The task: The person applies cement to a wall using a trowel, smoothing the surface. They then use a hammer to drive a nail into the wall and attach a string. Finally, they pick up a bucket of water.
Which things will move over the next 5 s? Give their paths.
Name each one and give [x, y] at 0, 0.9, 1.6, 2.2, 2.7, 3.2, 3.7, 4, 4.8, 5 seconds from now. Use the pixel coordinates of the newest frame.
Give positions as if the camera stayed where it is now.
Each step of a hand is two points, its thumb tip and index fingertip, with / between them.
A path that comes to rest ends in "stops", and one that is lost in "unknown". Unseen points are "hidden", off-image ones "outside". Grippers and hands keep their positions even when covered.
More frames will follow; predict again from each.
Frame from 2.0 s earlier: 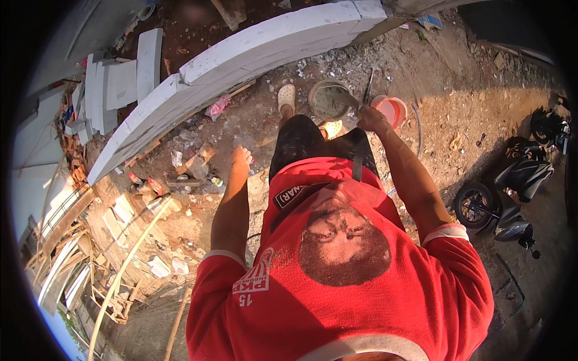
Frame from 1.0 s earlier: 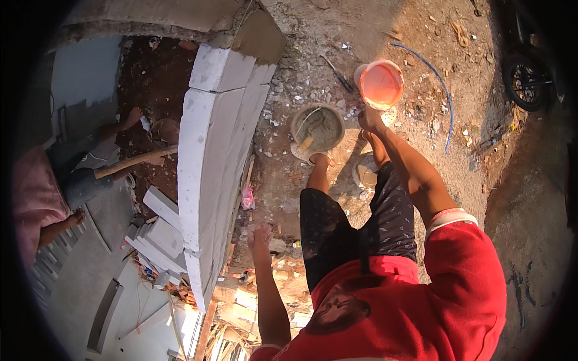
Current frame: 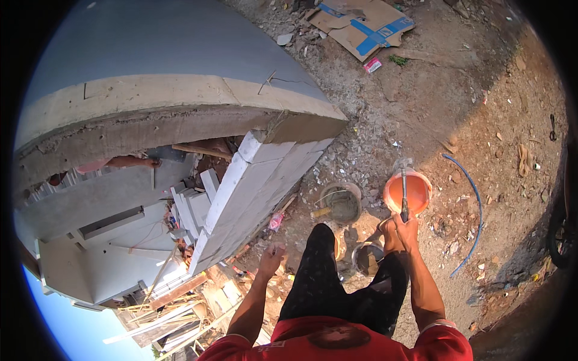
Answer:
claw hammer: [404, 191] hidden [513, 23] outside [277, 27] [241, 40] [262, 65] [279, 61] stops
thin white string: hidden hidden hidden hidden [262, 115] [259, 114] [256, 112] [245, 132] [249, 134] [242, 133]
left hand: [282, 246]/[283, 245] [305, 99]/[304, 88] [295, 88]/[298, 86] [315, 80]/[320, 76] [288, 66]/[291, 72] [269, 56]/[278, 55] [287, 82]/[294, 78] [296, 104]/[301, 104] [298, 92]/[301, 87] [293, 83]/[294, 74]
right hand: [396, 214]/[401, 213] [533, 247]/[535, 257] unknown

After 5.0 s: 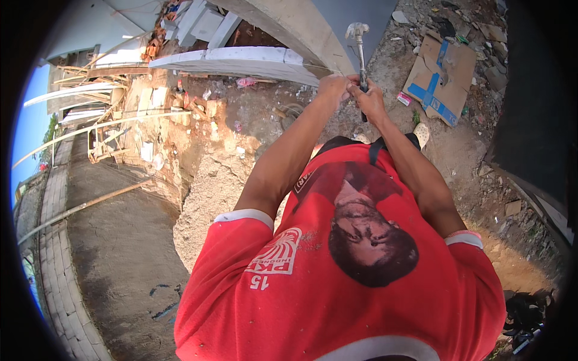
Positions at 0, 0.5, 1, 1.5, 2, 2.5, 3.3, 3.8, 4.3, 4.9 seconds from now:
claw hammer: [361, 63] [359, 44] [362, 47] [365, 58] [366, 62] [369, 62] [375, 36] [414, 67] [384, 32] [381, 29]
thin white string: [305, 67] [312, 56] [309, 55] [313, 59] [316, 60] [315, 59] [313, 53] [304, 44] [303, 31] [301, 30]
metal nail: hidden hidden hidden hidden hidden hidden [337, 33] [329, 20] [330, 11] [327, 11]
left hand: [350, 82]/[356, 79] [348, 64]/[354, 63] [341, 56]/[341, 54] [343, 64]/[346, 63] [346, 67]/[347, 66] [348, 67]/[348, 65] [334, 28]/[330, 27] [328, 18]/[325, 16] [330, 11]/[327, 9] [326, 10]/[324, 8]
right hand: [348, 85]/[348, 81] [350, 68]/[351, 67] [346, 67]/[349, 67] [348, 71]/[350, 74] [350, 73]/[351, 77] [352, 73]/[353, 76] [366, 54]/[370, 54] [408, 83]/[408, 81] [382, 49]/[376, 44] [384, 48]/[375, 40]

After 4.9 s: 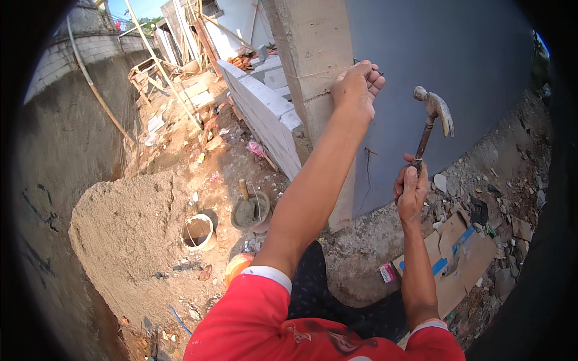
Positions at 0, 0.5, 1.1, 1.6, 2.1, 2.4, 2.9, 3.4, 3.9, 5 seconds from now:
claw hammer: [424, 140] [423, 138] [412, 123] [386, 108] [392, 109] [392, 107] [414, 122] [470, 182] [389, 109] [417, 158]
thin white string: [321, 72] [310, 72] [307, 75] [306, 73] [307, 73] [307, 74] [308, 74] [308, 72] [307, 72] [319, 66]
left hand: [367, 63]/[367, 64] [361, 62]/[359, 62] [359, 61]/[358, 60] [356, 58]/[357, 58] [352, 60]/[355, 58] [354, 58]/[355, 56] [357, 60]/[359, 59] [357, 58]/[358, 57] [356, 59]/[358, 59] [366, 63]/[369, 65]
right hand: [413, 167]/[407, 156] [413, 167]/[404, 155] [401, 150]/[390, 144] [382, 136]/[375, 138] [382, 137]/[376, 142] [388, 137]/[379, 141] [399, 149]/[385, 151] [420, 161]/[401, 153] [378, 136]/[372, 148] [406, 179]/[399, 190]

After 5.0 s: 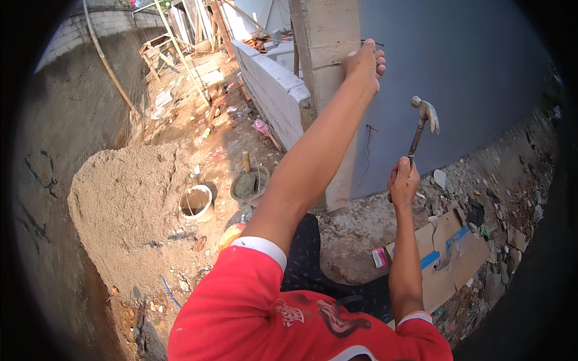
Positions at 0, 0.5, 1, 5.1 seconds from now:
claw hammer: [416, 140] [409, 215] [402, 209] hidden
left hand: [373, 46]/[376, 48] [309, 51]/[310, 42] [306, 69]/[308, 58] [142, 43]/[144, 41]
right hand: [404, 158]/[397, 170] [404, 221]/[400, 231] [396, 224]/[390, 236] [187, 80]/[186, 80]

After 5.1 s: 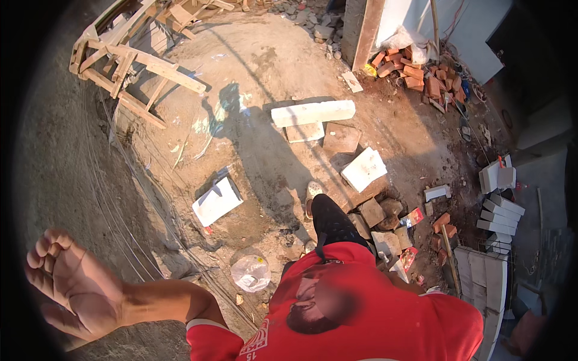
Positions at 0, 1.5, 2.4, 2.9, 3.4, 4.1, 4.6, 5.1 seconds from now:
claw hammer: hidden [318, 115] [349, 33] [353, 32] [349, 22] [352, 24] [342, 35] [338, 20]
thin white string: hidden [390, 27] [392, 39] [385, 29] [379, 12] outside stops
right hand: [368, 255]/[371, 262] [303, 111]/[295, 119] [349, 27]/[348, 30] [351, 26]/[350, 26] [346, 15]/[345, 14] [351, 15]/[347, 18] [343, 27]/[339, 29] [335, 13]/[334, 16]

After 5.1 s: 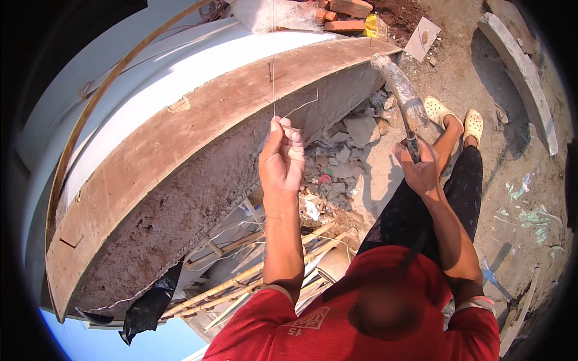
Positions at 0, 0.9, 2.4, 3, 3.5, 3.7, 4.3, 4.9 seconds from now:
claw hammer: [406, 126] [446, 131] [249, 88] [280, 68] [371, 76] [368, 77] [384, 68] [385, 71]
thin white string: [274, 72] [268, 52] outside outside outside outside stops
left hand: [271, 125]/[276, 119] [277, 120]/[280, 115] [267, 101]/[265, 97] [270, 110]/[270, 108] [262, 114]/[260, 111] stops
right hand: [393, 146]/[397, 142] [439, 157]/[442, 162] [294, 104]/[289, 103] [321, 104]/[309, 94] [384, 97]/[378, 89] [381, 98]/[375, 90] [397, 91]/[389, 85] [397, 93]/[389, 87]

